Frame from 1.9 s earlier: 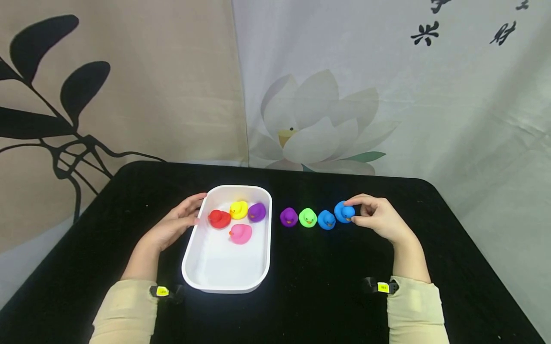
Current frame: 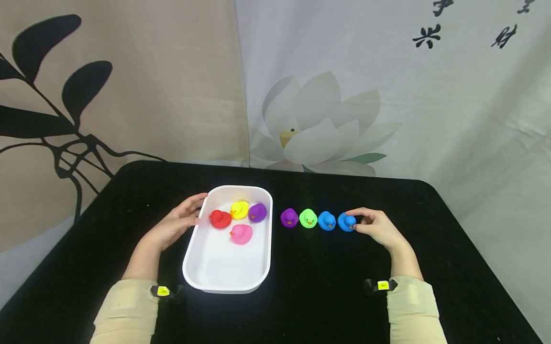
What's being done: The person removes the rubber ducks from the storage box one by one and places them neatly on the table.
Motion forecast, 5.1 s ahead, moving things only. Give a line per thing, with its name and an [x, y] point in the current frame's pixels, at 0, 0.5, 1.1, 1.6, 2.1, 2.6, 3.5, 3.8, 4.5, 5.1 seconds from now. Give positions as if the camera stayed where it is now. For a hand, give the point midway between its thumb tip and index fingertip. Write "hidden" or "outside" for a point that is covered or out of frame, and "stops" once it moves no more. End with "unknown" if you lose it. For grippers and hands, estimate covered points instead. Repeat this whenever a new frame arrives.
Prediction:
pink rubber duck: [240, 234] [240, 234] [240, 234] [240, 234] [240, 234] [240, 234] [240, 233] [240, 233] [242, 229] [250, 227]
right hand: [345, 220] [347, 215] [331, 196] [281, 208] [241, 222] [230, 227] [231, 231] [230, 230] [229, 227] [240, 227]

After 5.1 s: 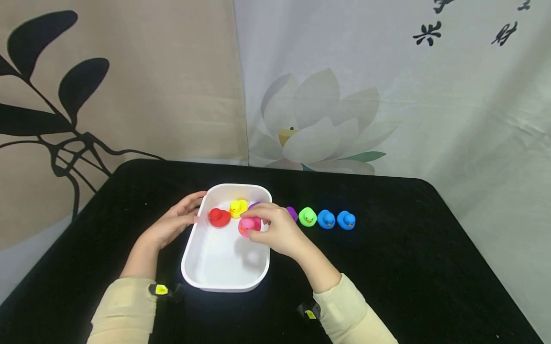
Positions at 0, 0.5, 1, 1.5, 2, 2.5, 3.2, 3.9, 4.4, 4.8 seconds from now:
pink rubber duck: [250, 226] [271, 221] [294, 211] [318, 204] [339, 202] [352, 205] [364, 210] [368, 217] [367, 221] [366, 222]
right hand: [239, 225] [263, 221] [289, 212] [315, 204] [336, 201] [350, 204] [360, 208] [363, 215] [362, 218] [361, 219]

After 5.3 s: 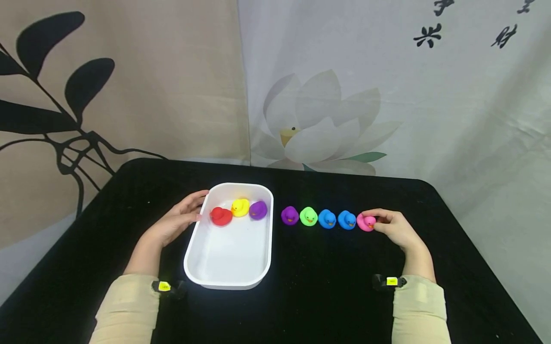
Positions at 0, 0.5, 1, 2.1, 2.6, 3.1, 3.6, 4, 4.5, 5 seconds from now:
right hand: [362, 218] [368, 200] [347, 187] [267, 202] [255, 207] [250, 207] [249, 207] [249, 208] [249, 206] [253, 203]

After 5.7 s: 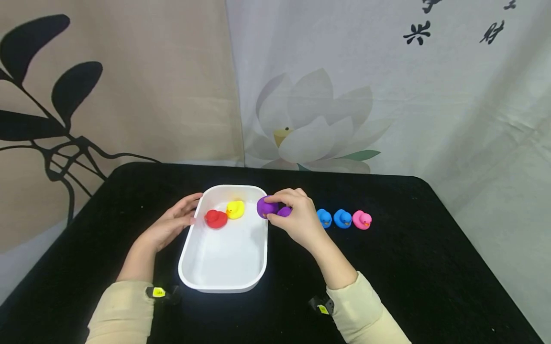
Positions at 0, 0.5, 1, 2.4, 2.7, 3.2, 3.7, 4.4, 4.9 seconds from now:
purple rubber duck: [268, 207] [294, 211] [322, 211] [380, 209] [384, 212] [385, 217] [384, 221] stops
right hand: [262, 207] [290, 212] [318, 210] [378, 208] [381, 211] [383, 215] [382, 219] [378, 219] [380, 214]

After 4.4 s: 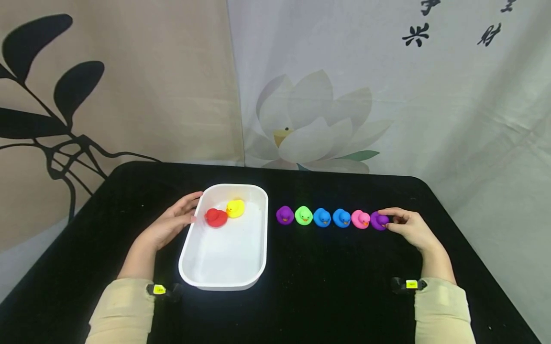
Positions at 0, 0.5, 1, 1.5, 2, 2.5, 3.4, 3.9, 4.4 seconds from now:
right hand: [376, 219] [378, 213] [377, 192] [357, 187] [322, 198] [282, 218] [224, 226] [214, 219] [209, 212]

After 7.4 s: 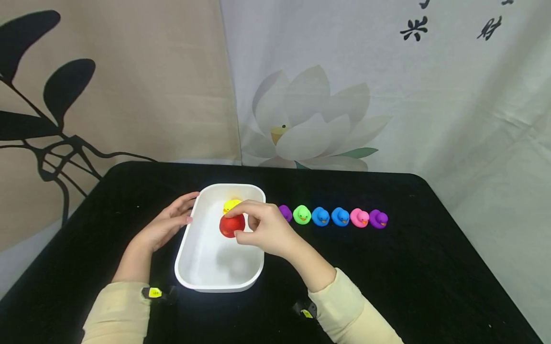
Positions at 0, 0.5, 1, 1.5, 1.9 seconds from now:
red rubber duck: [232, 225] [258, 225] [285, 227] [311, 229] [330, 229]
right hand: [226, 225] [253, 226] [282, 228] [309, 231] [329, 230]

